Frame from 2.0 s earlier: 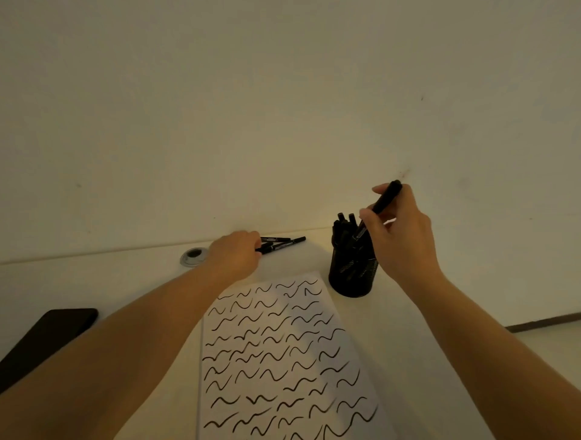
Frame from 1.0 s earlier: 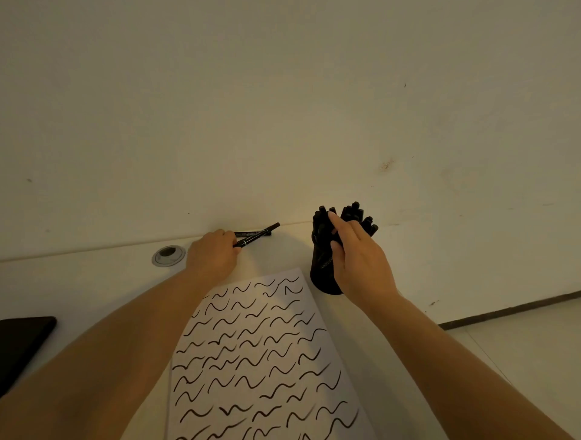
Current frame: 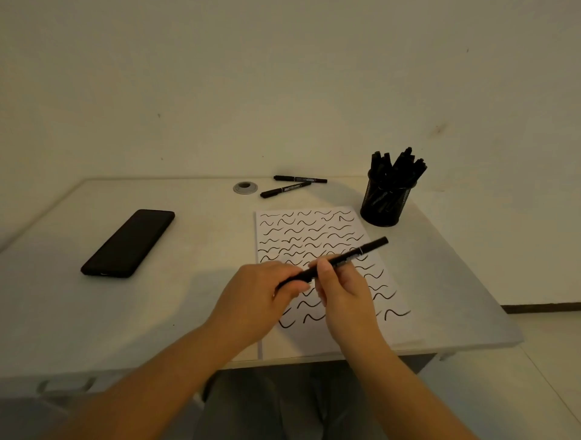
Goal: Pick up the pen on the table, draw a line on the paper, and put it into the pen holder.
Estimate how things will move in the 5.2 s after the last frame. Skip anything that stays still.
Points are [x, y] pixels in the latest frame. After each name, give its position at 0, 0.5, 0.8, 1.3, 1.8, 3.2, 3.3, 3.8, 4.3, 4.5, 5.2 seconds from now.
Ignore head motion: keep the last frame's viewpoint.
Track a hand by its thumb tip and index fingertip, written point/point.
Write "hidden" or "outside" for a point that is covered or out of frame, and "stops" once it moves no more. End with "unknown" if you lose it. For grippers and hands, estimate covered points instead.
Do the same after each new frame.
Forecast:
black marker pen: [334, 261] [392, 261] [322, 304] [354, 300] [353, 291] [323, 293] [323, 282] [329, 242] [366, 170] [396, 144] [384, 167]
left hand: [308, 279]/[312, 272] [257, 291]/[256, 288] [265, 308]/[271, 312] [264, 309]/[269, 306] [279, 318]/[281, 302] [276, 281]/[287, 313] [278, 276]/[290, 301] [317, 229]/[315, 242] [351, 148]/[342, 172] [318, 179]/[309, 183] [283, 189]/[277, 188]
right hand: [319, 257]/[308, 265] [367, 253]/[356, 265] [290, 307]/[292, 311] [318, 301]/[321, 310] [329, 285]/[324, 291] [288, 295]/[280, 299] [296, 283]/[282, 292] [323, 241]/[324, 231] [362, 174]/[359, 158] [389, 144]/[397, 109] [378, 171]/[383, 154]

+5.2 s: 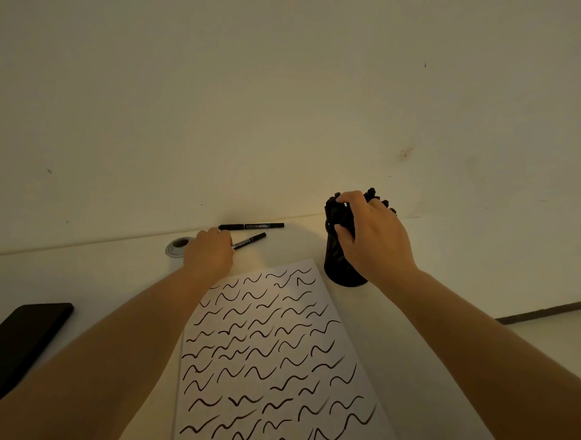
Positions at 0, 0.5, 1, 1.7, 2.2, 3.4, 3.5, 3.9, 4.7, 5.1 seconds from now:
black marker pen: [240, 245] [252, 236] [282, 354] outside outside outside outside outside [267, 418] [396, 209]
left hand: [230, 244]/[224, 242] [243, 238]/[242, 239] [262, 344]/[272, 353] outside outside outside outside outside [272, 407]/[275, 422] [270, 268]/[262, 275]
right hand: [337, 224]/[341, 203] [337, 226]/[343, 212] [289, 305]/[271, 316] [366, 372]/[336, 404] outside outside outside outside [285, 372]/[283, 357] [374, 202]/[392, 179]

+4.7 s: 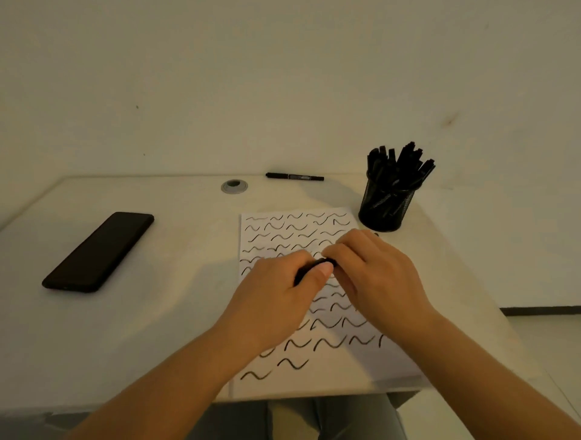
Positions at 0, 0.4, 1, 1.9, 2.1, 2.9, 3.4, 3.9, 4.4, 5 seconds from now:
black marker pen: [327, 262] [437, 144] [407, 157] hidden hidden hidden hidden hidden hidden hidden
black marker pen: [295, 177] [295, 177] [299, 175] [314, 153] [335, 168] [326, 313] [361, 344] [386, 326] [413, 335] [401, 356]
left hand: [327, 264]/[323, 284] [318, 198]/[308, 206] [292, 174]/[292, 166] [306, 159]/[307, 162] [322, 175]/[327, 178] [292, 324]/[298, 342] [320, 366]/[298, 413] [289, 322]/[293, 328] [285, 322]/[291, 328] [315, 371]/[312, 350]
right hand: [329, 262]/[328, 253] [419, 143]/[439, 121] [396, 167]/[417, 123] [403, 167]/[418, 136] [379, 174]/[371, 165] [370, 283]/[334, 295] [323, 309]/[322, 358] [344, 321]/[345, 336] [365, 325]/[374, 342] [357, 332]/[350, 361]

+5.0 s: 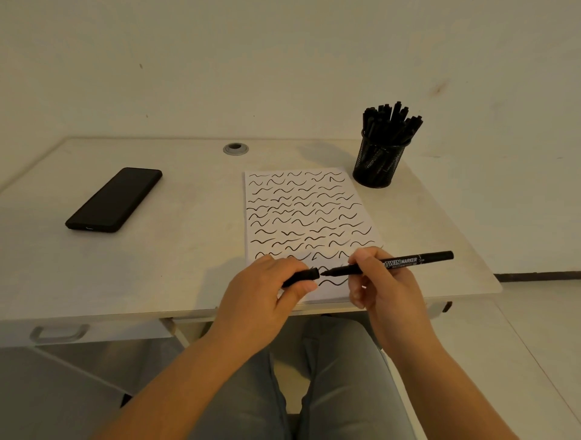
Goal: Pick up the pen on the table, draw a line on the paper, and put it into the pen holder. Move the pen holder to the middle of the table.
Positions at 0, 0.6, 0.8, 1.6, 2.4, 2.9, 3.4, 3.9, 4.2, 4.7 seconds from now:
black marker pen: [388, 264] [359, 278] [356, 275] [347, 277] [388, 171] [480, 93] [431, 113] [414, 121] [405, 124] hidden
left hand: [318, 278]/[314, 271] [329, 289]/[324, 292] [329, 280]/[325, 308] [310, 271]/[312, 291] [399, 151]/[396, 144] [384, 161]/[359, 126] [397, 159]/[370, 124] [396, 158]/[370, 126] [396, 158]/[371, 126] [383, 149]/[365, 125]
right hand: [352, 251]/[347, 267] [343, 255]/[325, 281] [335, 260]/[323, 287] [329, 252]/[324, 280] [377, 174]/[380, 168] [485, 82]/[523, 53] [427, 111]/[449, 83] [415, 121]/[409, 113] [410, 126]/[397, 124] [422, 136]/[427, 124]

